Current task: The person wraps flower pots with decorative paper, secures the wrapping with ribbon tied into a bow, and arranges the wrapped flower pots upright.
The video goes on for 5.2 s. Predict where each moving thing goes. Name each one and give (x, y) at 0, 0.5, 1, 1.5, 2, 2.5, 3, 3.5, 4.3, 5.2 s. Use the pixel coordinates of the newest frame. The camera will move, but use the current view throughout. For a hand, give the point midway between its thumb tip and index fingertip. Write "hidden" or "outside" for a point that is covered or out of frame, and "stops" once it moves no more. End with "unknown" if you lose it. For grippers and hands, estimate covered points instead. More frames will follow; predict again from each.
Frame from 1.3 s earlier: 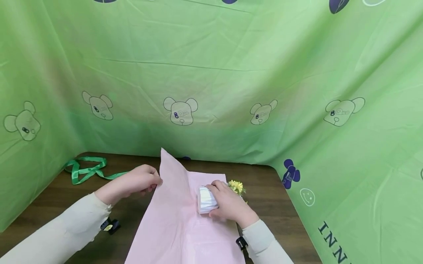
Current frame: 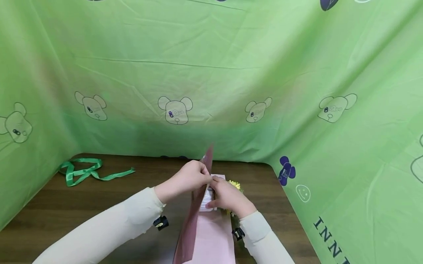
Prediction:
pink wrapping paper: (200, 220) (203, 216) (204, 218) (206, 216) (211, 214) stops
white pot of yellow flowers: (215, 199) (219, 202) (233, 201) (233, 201) (233, 201) (233, 201) (233, 201) (233, 201) (233, 201) (231, 181)
left hand: (211, 182) (220, 183) (223, 184) (218, 185) (210, 194) stops
right hand: (210, 198) (215, 191) (224, 175) (228, 179) (232, 184) (236, 189) (237, 193) (240, 186) (217, 198) (217, 200)

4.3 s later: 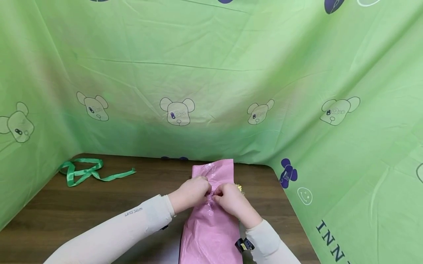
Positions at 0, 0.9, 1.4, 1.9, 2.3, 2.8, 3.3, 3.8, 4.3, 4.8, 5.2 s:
pink wrapping paper: (211, 217) (211, 217) (212, 219) (215, 217) (212, 213) (210, 209) (206, 203) stops
white pot of yellow flowers: (238, 188) (237, 186) (237, 188) (225, 179) (219, 177) (211, 174) (203, 174) (199, 174) stops
left hand: (208, 199) (209, 197) (207, 197) (206, 199) (203, 199) (200, 199) (196, 201) (193, 203) (191, 202) (193, 204) (194, 205)
right hand: (218, 200) (218, 203) (218, 205) (217, 203) (216, 202) (212, 201) (207, 199) stops

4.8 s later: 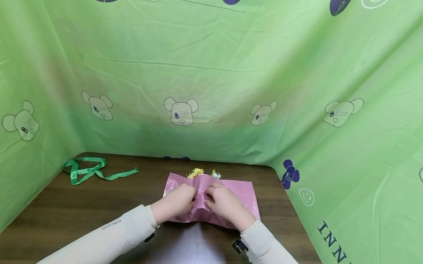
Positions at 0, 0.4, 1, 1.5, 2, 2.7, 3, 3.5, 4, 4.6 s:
pink wrapping paper: (206, 205) (206, 205) (205, 204) (202, 206) (198, 211) (200, 210) (199, 210) (195, 207) stops
white pot of yellow flowers: (200, 174) (200, 174) (200, 174) (196, 176) (192, 178) (192, 179) (191, 179) (195, 178) (197, 178) (198, 178)
left hand: (196, 203) (198, 204) (200, 206) (196, 206) (192, 210) (197, 212) (198, 211) (180, 202) (156, 218) (151, 223)
right hand: (209, 199) (209, 200) (213, 200) (207, 201) (201, 205) (202, 204) (200, 204) stops

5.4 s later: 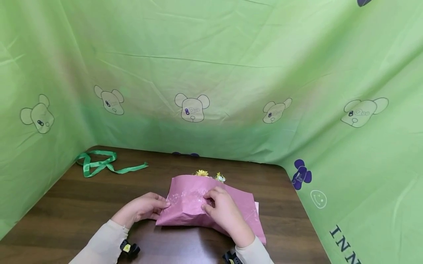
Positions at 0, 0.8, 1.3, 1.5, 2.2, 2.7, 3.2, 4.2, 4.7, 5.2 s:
white pot of yellow flowers: (206, 175) (204, 176) (202, 176) (201, 176) (200, 176) (200, 175) (200, 175) (195, 175) (193, 175) (192, 175)
left hand: (174, 207) (170, 208) (170, 205) (171, 203) (176, 199) (178, 199) (166, 202) (152, 222) (154, 213) (155, 210)
right hand: (207, 204) (205, 204) (203, 204) (202, 204) (203, 205) (203, 205) (202, 204) (192, 203) stops

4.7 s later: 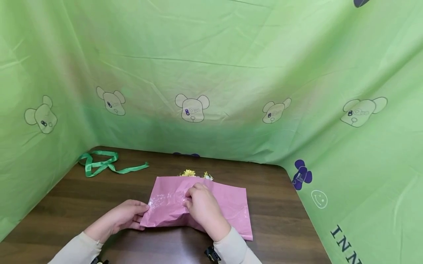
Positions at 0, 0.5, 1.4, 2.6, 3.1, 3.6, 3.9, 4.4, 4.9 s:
left hand: (154, 212) (155, 209) (156, 205) (158, 204) (155, 210) (154, 209) (155, 206) (156, 204) (159, 200)

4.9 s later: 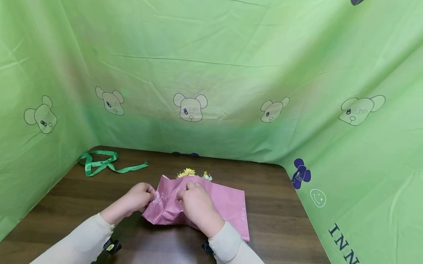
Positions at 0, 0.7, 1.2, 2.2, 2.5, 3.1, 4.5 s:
pink wrapping paper: (194, 205) (192, 205) (193, 206) (196, 206) (197, 206) (201, 207) (207, 210)
left hand: (157, 199) (154, 203) (158, 199) (170, 195) (174, 196) (180, 195) (191, 206)
right hand: (184, 201) (184, 202) (183, 202) (187, 196) (187, 198) (189, 201) (192, 199)

